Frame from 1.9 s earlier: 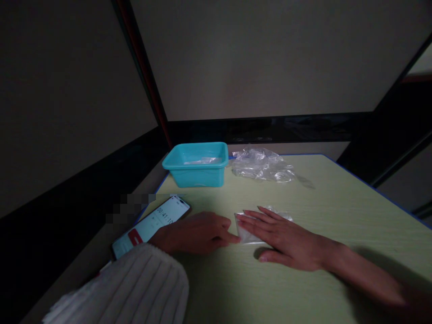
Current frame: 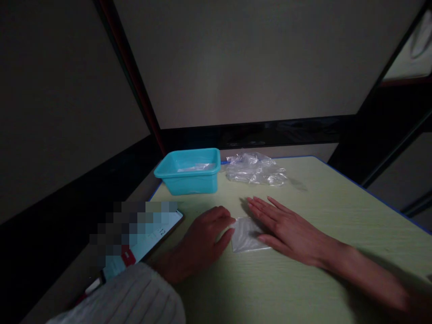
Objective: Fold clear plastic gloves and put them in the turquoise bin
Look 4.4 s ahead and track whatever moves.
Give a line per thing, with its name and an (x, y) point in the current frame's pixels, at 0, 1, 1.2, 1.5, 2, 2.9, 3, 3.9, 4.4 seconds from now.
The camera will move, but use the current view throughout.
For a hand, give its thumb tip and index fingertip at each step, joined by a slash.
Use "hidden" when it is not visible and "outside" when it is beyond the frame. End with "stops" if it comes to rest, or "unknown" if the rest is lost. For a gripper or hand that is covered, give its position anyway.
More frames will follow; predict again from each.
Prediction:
folded clear plastic glove: (255, 233) (260, 234) (260, 233) (261, 231) (262, 231) (260, 232) (259, 235) (263, 244) (263, 246)
left hand: (233, 231)/(239, 229) (251, 263)/(247, 226) (251, 263)/(248, 226) (247, 260)/(246, 218) (239, 241)/(246, 235) (248, 254)/(258, 242) (251, 259)/(263, 246) (267, 296)/(285, 284) (249, 264)/(259, 272)
right hand: (256, 240)/(244, 208) (261, 257)/(252, 215) (269, 256)/(256, 213) (281, 258)/(262, 205) (291, 246)/(298, 256) (291, 230)/(291, 240) (288, 226)/(289, 235) (270, 211)/(270, 217) (294, 279)/(298, 289)

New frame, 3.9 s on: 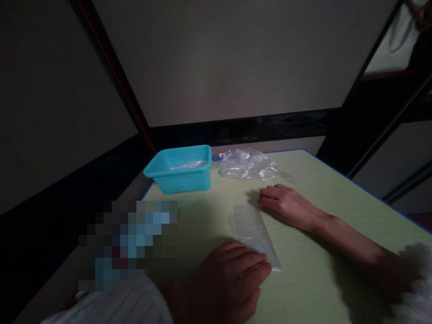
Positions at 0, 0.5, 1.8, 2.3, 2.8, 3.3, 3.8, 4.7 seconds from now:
folded clear plastic glove: (254, 236) (254, 238) (253, 230) (253, 228) (251, 227) (254, 234) stops
left hand: (258, 285)/(274, 272) (241, 256)/(251, 263) (250, 252)/(248, 264) (247, 253)/(247, 267) (243, 249)/(245, 245) (245, 241)/(241, 248) (245, 240)/(235, 235) (243, 238)/(230, 228)
right hand: (261, 204)/(262, 210) (283, 267)/(287, 275) (290, 251)/(285, 261) (275, 252)/(272, 259) (269, 234)/(273, 243) (260, 223)/(270, 228) (258, 227)/(267, 230) (262, 221)/(264, 222)

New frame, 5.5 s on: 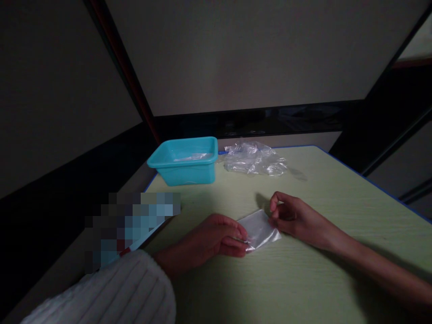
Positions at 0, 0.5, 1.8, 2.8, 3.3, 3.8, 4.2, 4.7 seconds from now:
left hand: (249, 235)/(246, 236) (248, 234)/(245, 233) (248, 229)/(248, 228) (251, 255)/(261, 231) (261, 288)/(268, 242) (261, 291)/(266, 242) (258, 288)/(260, 231) (258, 287)/(261, 235)
right hand: (269, 223)/(274, 214) (272, 223)/(276, 215) (265, 279)/(241, 223) (273, 275)/(250, 210) (270, 274)/(250, 214) (274, 266)/(255, 210) (271, 274)/(250, 212) (268, 274)/(250, 215)

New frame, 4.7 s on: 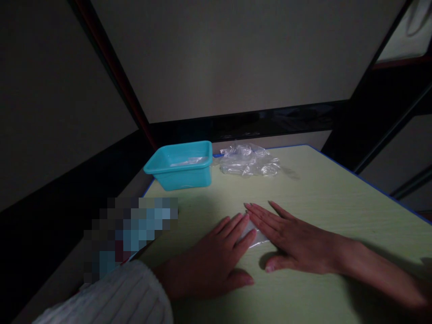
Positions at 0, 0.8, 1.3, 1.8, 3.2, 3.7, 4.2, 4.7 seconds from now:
folded clear plastic glove: (254, 231) (255, 230) (255, 230) (255, 228) (248, 219) (243, 215) (238, 206) (240, 203)
left hand: (254, 286)/(256, 235) (251, 286)/(256, 231) (253, 286)/(259, 231) (253, 283)/(256, 226) (243, 230)/(245, 223) (239, 224)/(240, 216) (233, 218)/(233, 211) (223, 200)/(225, 214)
right hand: (263, 273)/(246, 216) (272, 248)/(260, 235) (272, 238)/(271, 245) (271, 233)/(270, 239) (254, 222)/(246, 212) (249, 220)/(241, 207) (245, 216)/(238, 199) (246, 219)/(240, 193)

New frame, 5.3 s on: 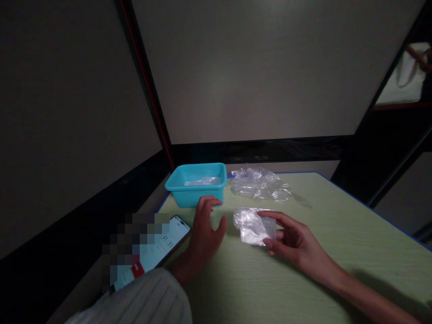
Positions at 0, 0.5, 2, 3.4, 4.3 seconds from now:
folded clear plastic glove: (256, 227) (257, 226) (287, 199) (267, 209) (251, 217)
turquoise plastic bin: (197, 184) (197, 185) (243, 208) (249, 213) (250, 214)
left hand: (222, 214)/(222, 207) (194, 194)/(195, 185) (229, 228)/(233, 231) (232, 233)/(237, 237) (231, 234)/(238, 239)
right hand: (262, 242)/(254, 217) (263, 241)/(255, 216) (297, 208)/(294, 187) (285, 215)/(279, 218) (281, 225)/(262, 230)

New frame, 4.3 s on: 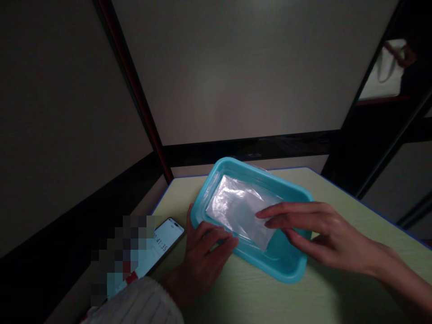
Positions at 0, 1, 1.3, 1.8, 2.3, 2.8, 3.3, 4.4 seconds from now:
folded clear plastic glove: (252, 221) (250, 216) (248, 215) (249, 213) (250, 213) (250, 212) (246, 213) (209, 189)
turquoise plastic bin: (251, 218) (253, 219) (253, 219) (256, 218) (259, 218) (257, 218) (251, 216) (201, 188)
left hand: (232, 240)/(239, 244) (236, 244)/(240, 246) (235, 242)/(239, 246) (238, 244)/(242, 246) (239, 247)/(244, 248) (238, 244)/(242, 248) (235, 240)/(240, 241) (196, 198)/(199, 200)
right hand: (283, 227)/(264, 234) (275, 253)/(268, 254) (271, 251)/(263, 247) (276, 245)/(268, 252) unknown

